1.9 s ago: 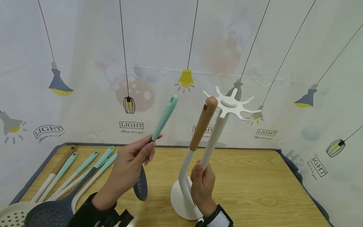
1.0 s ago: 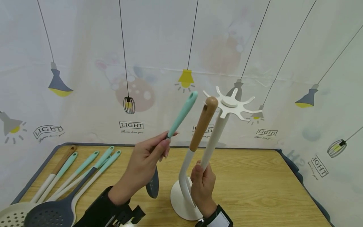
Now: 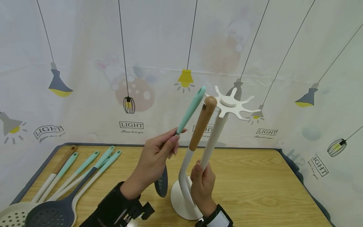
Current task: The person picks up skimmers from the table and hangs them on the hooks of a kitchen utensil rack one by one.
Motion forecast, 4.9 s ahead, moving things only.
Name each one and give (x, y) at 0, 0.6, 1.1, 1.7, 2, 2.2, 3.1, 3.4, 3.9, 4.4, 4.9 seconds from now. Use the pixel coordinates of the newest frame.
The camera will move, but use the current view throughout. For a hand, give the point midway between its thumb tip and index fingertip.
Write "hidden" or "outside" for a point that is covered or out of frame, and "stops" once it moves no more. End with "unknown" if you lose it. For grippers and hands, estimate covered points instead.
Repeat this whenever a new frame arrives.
small dark skimmer with mint handle: (177, 134) (179, 134) (182, 137) (185, 139) stops
left hand: (182, 132) (184, 133) (187, 135) (189, 136) (189, 136) (189, 136) (190, 137) (187, 141) (172, 144) (155, 154) (125, 169)

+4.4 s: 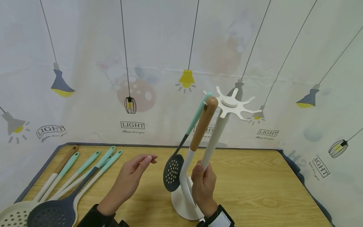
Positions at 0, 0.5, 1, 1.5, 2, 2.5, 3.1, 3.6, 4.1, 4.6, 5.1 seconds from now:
left hand: (156, 154) (126, 169) (97, 174) (92, 178) (92, 180) (92, 180) (89, 182) stops
right hand: (196, 164) (195, 163) (195, 163) (195, 163) (195, 164) (197, 163) (200, 167) (204, 166) stops

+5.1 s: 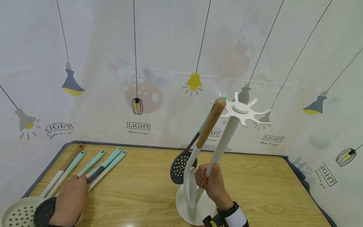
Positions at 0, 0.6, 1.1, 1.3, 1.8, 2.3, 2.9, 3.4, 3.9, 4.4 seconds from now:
small dark skimmer with mint handle: (197, 136) (197, 137) (198, 142) (203, 140) (209, 133) stops
large dark skimmer with mint handle: (92, 178) (92, 178) (92, 178) (92, 178) (92, 178) (92, 178) (91, 176) (86, 169) (93, 167) (98, 163)
left hand: (94, 183) (94, 182) (94, 182) (94, 182) (94, 182) (94, 182) (93, 179) (91, 168) (100, 170) (107, 166)
right hand: (211, 170) (210, 171) (209, 168) (208, 167) (205, 166) stops

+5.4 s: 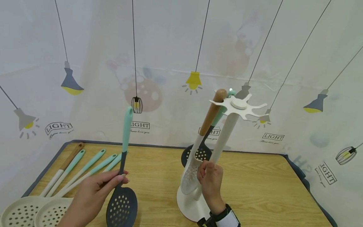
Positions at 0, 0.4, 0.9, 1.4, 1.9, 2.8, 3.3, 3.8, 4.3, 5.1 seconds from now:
large dark skimmer with mint handle: (123, 164) (127, 161) (137, 154) (145, 155) (166, 153) (177, 154) (179, 154) (182, 154) (184, 155) (186, 156)
left hand: (129, 171) (133, 167) (143, 162) (148, 164) (167, 162) (176, 162) (178, 163) (182, 163) (184, 164) (187, 167)

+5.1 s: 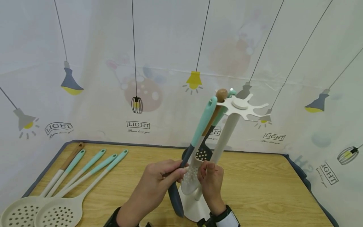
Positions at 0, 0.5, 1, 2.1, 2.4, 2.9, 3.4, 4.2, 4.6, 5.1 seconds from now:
left hand: (187, 167) (183, 161) (182, 159) (192, 159) (191, 161) (189, 165) (181, 161) (144, 164) (122, 167) (109, 174)

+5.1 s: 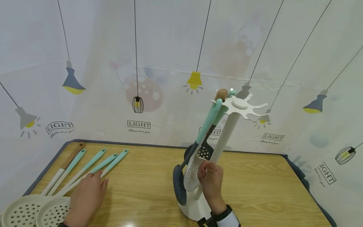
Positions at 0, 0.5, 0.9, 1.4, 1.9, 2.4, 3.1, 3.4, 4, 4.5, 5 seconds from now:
small dark skimmer with mint handle: (211, 129) (211, 129) (211, 129) (211, 129) (211, 129) (211, 129) (219, 128) (222, 127) (221, 138) (223, 129) (222, 129)
large dark skimmer with mint handle: (190, 153) (190, 153) (190, 153) (190, 153) (190, 153) (190, 153) (190, 145) (190, 142) (187, 136) stops
white utensil rack with hooks: (218, 149) (218, 149) (218, 149) (218, 149) (218, 149) (219, 149) (220, 146) (221, 144) (215, 141) (212, 140) (212, 141)
left hand: (110, 174) (106, 176) (101, 181) stops
right hand: (206, 166) (208, 166) (213, 162) (217, 160) (208, 164) (208, 164) (207, 161) (206, 159) (200, 154) (198, 152) (197, 153)

